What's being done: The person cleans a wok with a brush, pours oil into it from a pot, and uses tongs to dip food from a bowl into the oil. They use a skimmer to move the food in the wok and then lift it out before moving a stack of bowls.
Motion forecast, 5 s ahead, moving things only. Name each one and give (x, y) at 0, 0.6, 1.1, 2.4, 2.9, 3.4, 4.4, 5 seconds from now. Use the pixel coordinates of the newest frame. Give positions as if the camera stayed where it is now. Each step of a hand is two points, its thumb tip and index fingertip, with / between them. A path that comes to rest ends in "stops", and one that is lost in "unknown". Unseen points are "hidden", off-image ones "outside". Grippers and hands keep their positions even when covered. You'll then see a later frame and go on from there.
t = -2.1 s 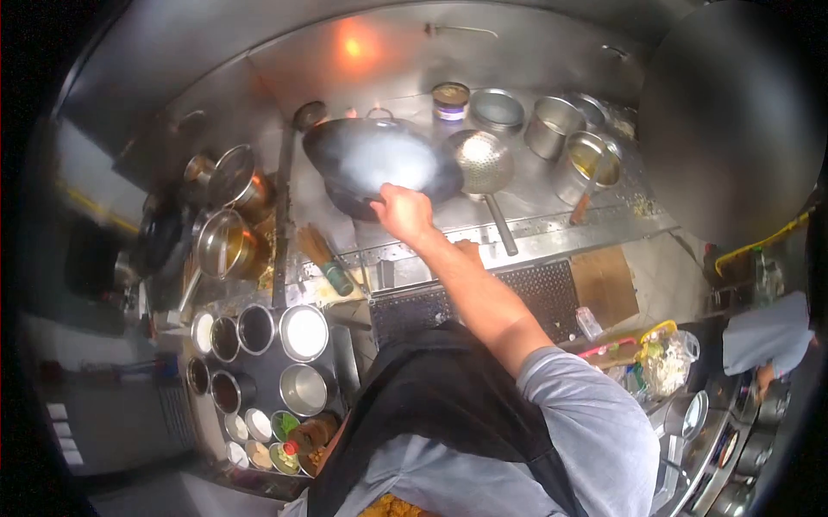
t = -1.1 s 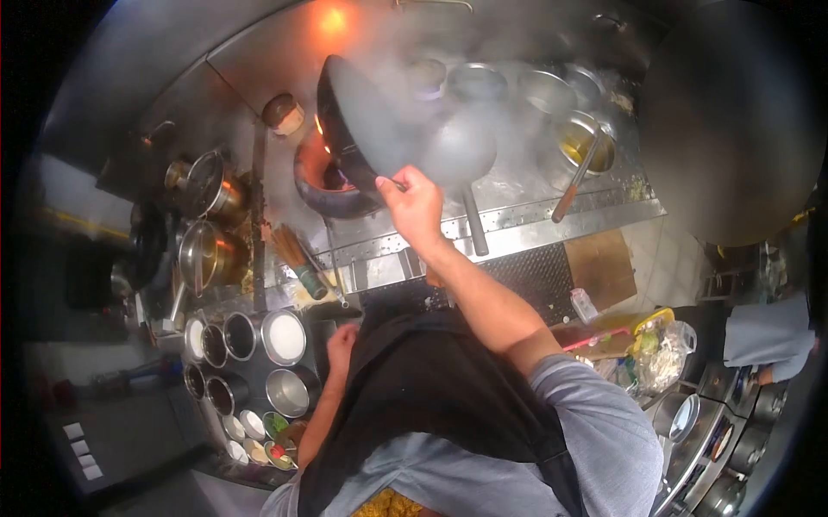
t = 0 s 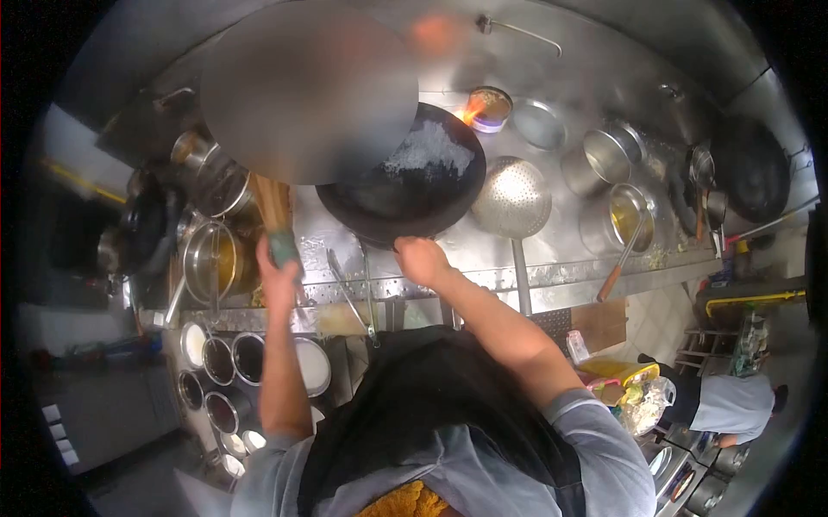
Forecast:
bamboo wok brush with green handle: (276, 222) (370, 110) (351, 104) (441, 150) (354, 101) (335, 108) (396, 166) (361, 147)
left hand: (295, 258)/(265, 233) (387, 142)/(369, 126) (361, 136)/(346, 117) (425, 179)/(417, 153) (359, 133)/(348, 115) (336, 140)/(322, 118) (385, 187)/(387, 160) (362, 174)/(361, 150)
right hand: (400, 252)/(405, 248) (406, 253)/(407, 251) (404, 254)/(406, 251) (405, 251)/(405, 248) (402, 253)/(403, 248) (410, 252)/(408, 250) (414, 253)/(413, 252) (418, 255)/(409, 248)

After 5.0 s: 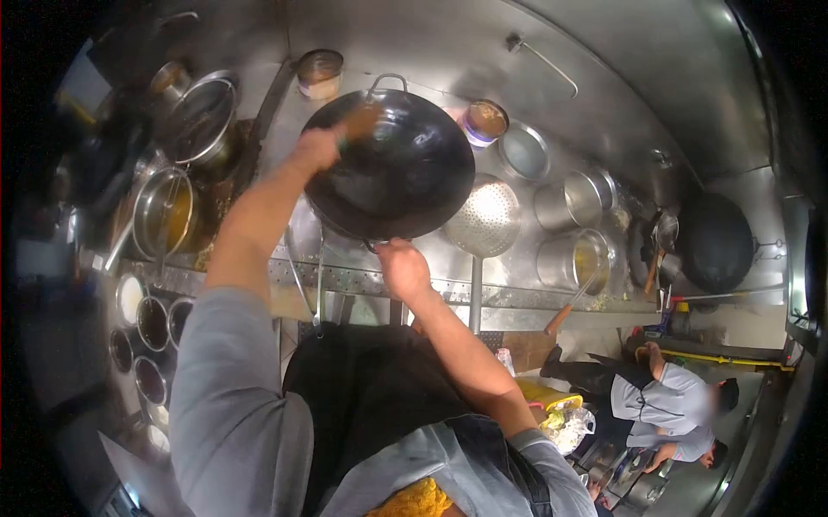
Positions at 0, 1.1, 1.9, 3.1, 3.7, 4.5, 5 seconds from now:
bamboo wok brush with green handle: (353, 127) (268, 165) (276, 257) stops
wire mesh strainer: (201, 119) (201, 119) (197, 120) (372, 94) (368, 191) (357, 207) (421, 156)
dark gray cloth: hidden hidden hidden hidden hidden (315, 465) (308, 426)
left hand: (348, 157)/(354, 131) (281, 206)/(256, 182) (167, 238)/(168, 238) (379, 320)/(376, 314) (320, 448)/(322, 447) (324, 462)/(319, 467) (291, 446)/(275, 441)
right hand: (388, 256)/(380, 247) (404, 264)/(398, 250) (525, 364)/(522, 364) (391, 313)/(374, 304) (413, 288)/(413, 290) (417, 292)/(418, 298) (474, 291)/(470, 293)

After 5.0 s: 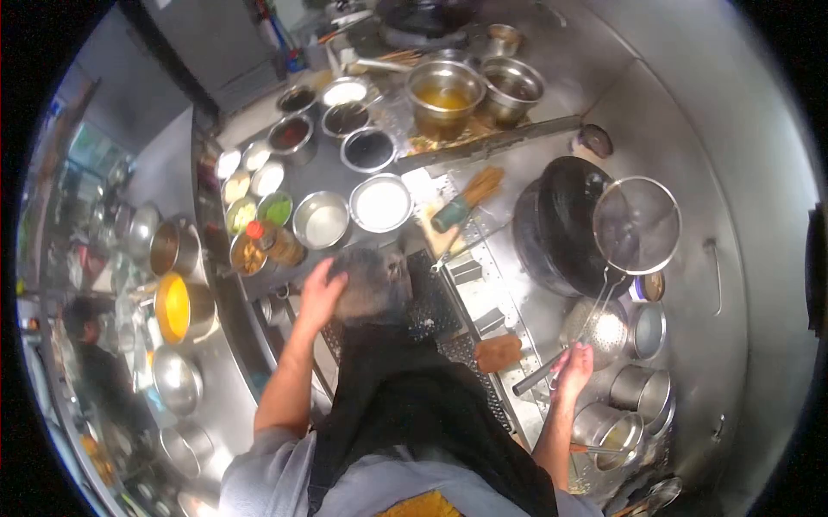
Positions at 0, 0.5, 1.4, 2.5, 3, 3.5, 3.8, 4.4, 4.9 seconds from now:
wire mesh strainer: (637, 226) (643, 229) (642, 225) (601, 202) (597, 212) (595, 221) (593, 220) (596, 213) (616, 221)
steel pot of dark oil: (511, 90) (511, 90) (506, 90) (575, 131) (584, 145) (588, 138) (594, 135) (592, 127) (535, 85)
dark gray cloth: (373, 282) (439, 28) (480, 61) (578, 88) (596, 108) (599, 102) (601, 99) (605, 92) (528, 50)
left hand: (343, 273)/(333, 257) (449, 7)/(442, 3) (483, 72)/(476, 66) (576, 93)/(568, 81) (598, 107)/(593, 97) (613, 109)/(609, 102) (621, 109)/(618, 102) (603, 90)/(599, 82) (525, 51)/(519, 46)
right hand: (580, 340)/(574, 341) (587, 323)/(581, 322) (584, 301)/(578, 298) (567, 281)/(560, 280) (561, 287)/(556, 286) (561, 289)/(557, 289) (559, 288)/(556, 290) (564, 286)/(558, 282) (576, 291)/(570, 289)

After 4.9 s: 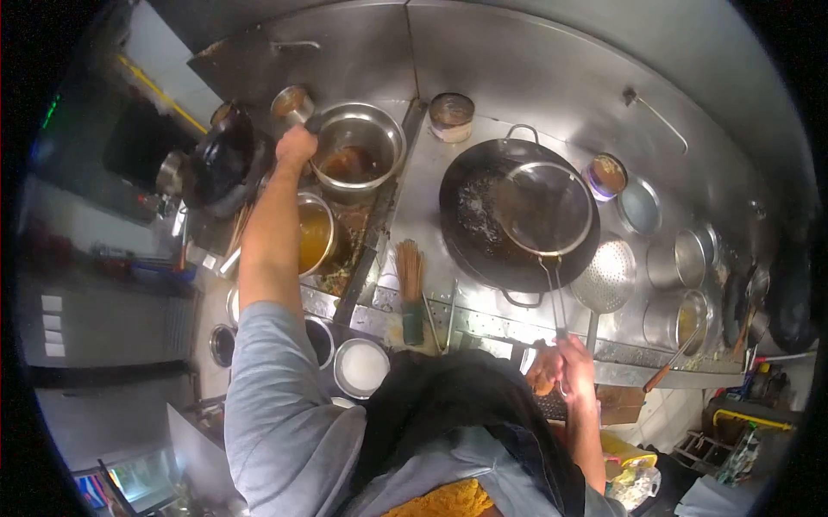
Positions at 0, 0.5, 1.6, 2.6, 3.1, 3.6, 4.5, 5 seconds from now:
wire mesh strainer: (545, 209) (547, 195) (332, 149) stops
steel pot of dark oil: (353, 151) (339, 158) (342, 166) stops
dark gray cloth: (312, 127) (300, 152) (346, 431) hidden hidden hidden hidden hidden
small steel bowl of white battered food: hidden hidden hidden outside outside outside (497, 360) (498, 354)
left hand: (311, 133)/(302, 130) (303, 154)/(292, 155) (355, 435)/(341, 433) (419, 494)/(418, 490) outside outside (481, 379)/(477, 370) (436, 426)/(435, 422)
right hand: (563, 336)/(556, 337) (565, 330)/(558, 331) (383, 360)/(375, 345) (463, 449)/(457, 439) (474, 436)/(468, 431) (498, 430)/(493, 424) (557, 451)/(555, 449) (512, 471)/(516, 465)

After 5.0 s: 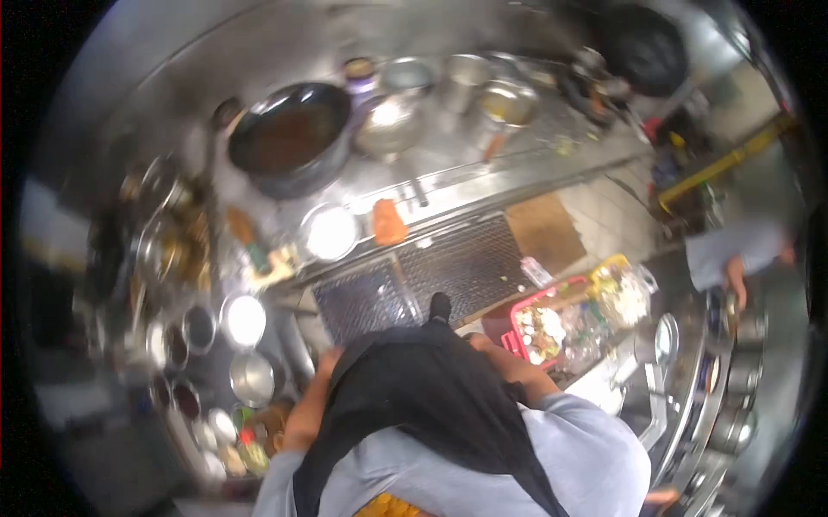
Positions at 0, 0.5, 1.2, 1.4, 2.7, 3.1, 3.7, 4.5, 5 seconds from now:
metal tongs: (281, 243) (281, 243) (281, 243) (281, 243) (281, 243) (281, 243) (281, 243) (270, 257) (263, 274)
left hand: (345, 343)/(346, 343) (333, 353)/(338, 355) (367, 286)/(366, 284) (364, 286)/(365, 276) (341, 325)/(344, 323) (283, 280)/(279, 276) (259, 263)/(243, 258) (279, 288)/(260, 275) (293, 357)/(265, 322)
right hand: (459, 344)/(462, 338) (464, 348)/(465, 345) (491, 413)/(485, 415) (489, 413)/(483, 414) (494, 394)/(491, 394) (510, 388)/(509, 388) (522, 389)/(520, 389) (510, 371)/(509, 369) (462, 336)/(463, 333)

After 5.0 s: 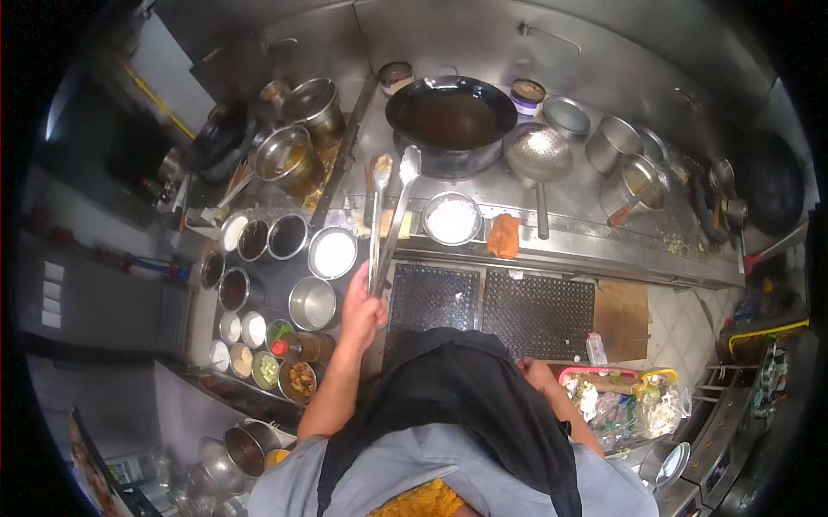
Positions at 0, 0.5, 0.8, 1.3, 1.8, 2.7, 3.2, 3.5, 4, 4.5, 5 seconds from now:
bamboo wok brush with green handle: (369, 194) (369, 194) (369, 194) (369, 194) (369, 194) (376, 182) (368, 183) (367, 178) (378, 168) (380, 177) (366, 177)
metal tongs: (388, 220) (475, 217) (511, 221) (448, 202) (343, 181) (331, 192) (333, 186) (327, 189) (325, 185) (331, 183) (335, 185)
left hand: (380, 301)/(370, 259) (460, 298)/(458, 275) (493, 306)/(490, 282) (486, 257)/(486, 246) (391, 204)/(395, 209) (319, 214)/(318, 217) (312, 209)/(313, 212) (309, 212)/(309, 214) (317, 203)/(303, 204) (310, 207)/(308, 202) (310, 208)/(309, 206)
right hand: (519, 366)/(520, 364) (534, 367)/(536, 366) (540, 379)/(539, 379) (533, 317)/(523, 316) (430, 204)/(399, 213) (370, 200)/(383, 199) (378, 189)/(378, 173) (376, 187)/(375, 171) (386, 178)/(391, 161) (389, 188)/(394, 170) (378, 185)/(376, 169)

